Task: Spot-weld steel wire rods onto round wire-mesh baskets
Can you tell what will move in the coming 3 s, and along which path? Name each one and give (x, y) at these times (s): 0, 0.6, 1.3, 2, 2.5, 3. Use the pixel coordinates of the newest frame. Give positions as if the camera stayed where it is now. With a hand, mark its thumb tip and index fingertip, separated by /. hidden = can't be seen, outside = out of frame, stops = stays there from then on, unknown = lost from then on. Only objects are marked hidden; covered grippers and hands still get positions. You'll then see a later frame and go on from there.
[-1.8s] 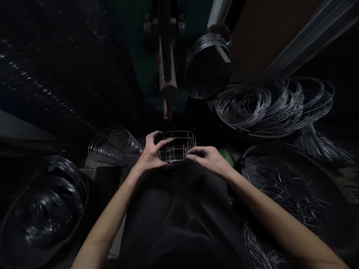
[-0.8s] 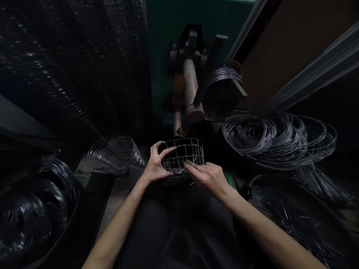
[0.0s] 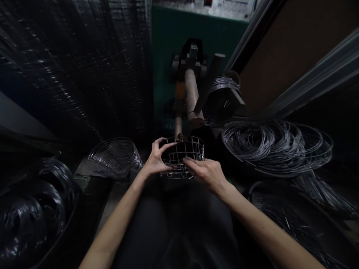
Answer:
oval wire-mesh basket form: (181, 158) (180, 156) (179, 149) (176, 149) (177, 164) (178, 159)
round welded wire basket frame: (181, 150) (181, 147) (179, 138) (177, 141) (177, 160) (179, 153)
left hand: (176, 169)/(175, 144) (175, 162)/(173, 139) (174, 147)/(172, 127) (165, 160)/(149, 133) (176, 178)/(180, 155) (176, 172)/(178, 147)
right hand: (192, 165)/(183, 160) (189, 157)/(182, 153) (188, 141)/(189, 142) (214, 199)/(209, 196) (186, 175)/(184, 171) (187, 169)/(181, 163)

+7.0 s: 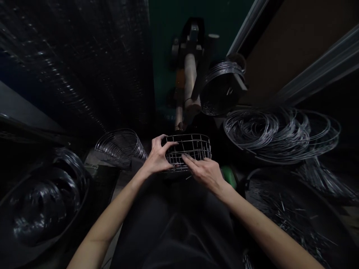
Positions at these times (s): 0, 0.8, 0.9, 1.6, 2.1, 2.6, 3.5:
oval wire-mesh basket form: (187, 153) (185, 142) (184, 144) (180, 137) (181, 133) (179, 132) (184, 150)
round welded wire basket frame: (187, 147) (185, 136) (184, 138) (182, 130) (182, 126) (179, 125) (184, 144)
left hand: (177, 166)/(177, 144) (177, 153)/(177, 132) (177, 154)/(177, 132) (174, 144)/(175, 122) (171, 141)/(166, 111) (163, 144)/(148, 114) (176, 163)/(177, 139)
right hand: (193, 163)/(182, 156) (192, 151)/(182, 147) (190, 150)/(181, 146) (189, 137)/(186, 136) (213, 134)/(205, 135) (213, 190)/(209, 186) (187, 160)/(181, 154)

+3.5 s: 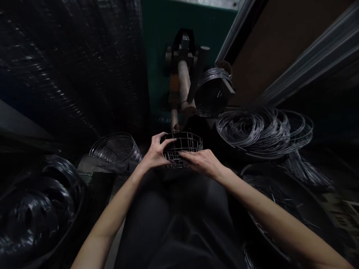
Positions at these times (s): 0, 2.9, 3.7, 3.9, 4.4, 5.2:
oval wire-mesh basket form: (181, 150) (182, 156) (185, 159) (181, 156) (180, 148) (177, 146)
round welded wire basket frame: (181, 145) (183, 151) (185, 154) (181, 151) (180, 143) (177, 139)
left hand: (175, 163)/(175, 140) (174, 169)/(163, 135) (179, 172)/(180, 151) (176, 169)/(174, 148) (174, 160)/(174, 139) (172, 153)/(172, 130)
right hand: (185, 159)/(179, 154) (256, 192)/(256, 193) (187, 172)/(184, 163) (187, 167)/(180, 162) (185, 156)/(179, 153) (182, 147)/(177, 142)

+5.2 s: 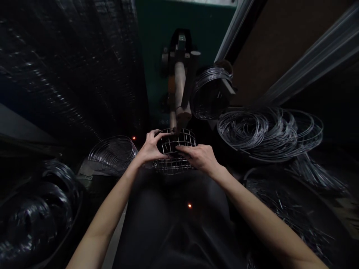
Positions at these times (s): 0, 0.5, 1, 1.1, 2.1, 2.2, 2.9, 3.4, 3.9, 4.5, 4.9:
oval wire-mesh basket form: (175, 151) (174, 144) (173, 138) (175, 140) (177, 164) (176, 160) (175, 154) (174, 149) (172, 148) (169, 142) (168, 138)
round welded wire basket frame: (175, 143) (175, 135) (173, 131) (174, 134) (177, 159) (176, 156) (174, 148) (172, 143) (171, 141) (168, 136) (166, 132)
left hand: (170, 157)/(169, 134) (169, 146)/(168, 126) (166, 148)/(157, 118) (163, 153)/(151, 124) (174, 177)/(176, 152) (175, 176)/(175, 151) (173, 169)/(173, 143) (172, 162)/(172, 137) (171, 155)/(171, 131) (170, 143)/(169, 122) (161, 127)/(157, 109)
right hand: (180, 152)/(175, 147) (183, 139)/(184, 139) (202, 137)/(195, 139) (215, 156)/(206, 161) (180, 171)/(179, 166) (181, 173)/(177, 163) (183, 163)/(177, 157) (182, 156)/(176, 150) (180, 147)/(176, 142) (183, 135)/(182, 133) (191, 117)/(187, 116)

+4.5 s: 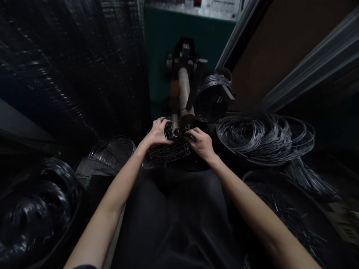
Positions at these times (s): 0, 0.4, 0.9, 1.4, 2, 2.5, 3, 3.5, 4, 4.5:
oval wire-mesh basket form: (171, 143) (170, 138) (171, 137) (174, 135) (177, 158) (181, 183) (185, 212) (178, 191) (181, 191) (179, 200)
round welded wire basket frame: (171, 136) (169, 133) (171, 137) (173, 159) (119, 171) (112, 153) stops
left hand: (172, 143)/(171, 123) (163, 127)/(159, 110) (163, 119)/(163, 118) (168, 156)/(168, 158) (85, 160)/(86, 158) (123, 165)/(123, 163) (130, 168)/(131, 162) (153, 180)/(155, 176) (157, 174)/(156, 171) (152, 167)/(152, 155)
right hand: (184, 136)/(183, 134) (192, 119)/(188, 118) unknown

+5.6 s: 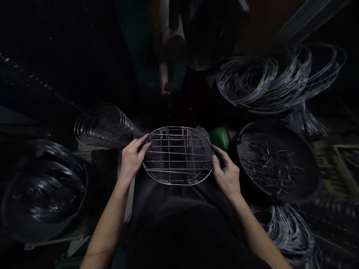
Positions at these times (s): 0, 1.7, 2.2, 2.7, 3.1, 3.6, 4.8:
steel wire ring: hidden hidden hidden (50, 156) (174, 158) (175, 157) (179, 155)
left hand: (149, 144)/(148, 135) (49, 193)/(47, 198) unknown

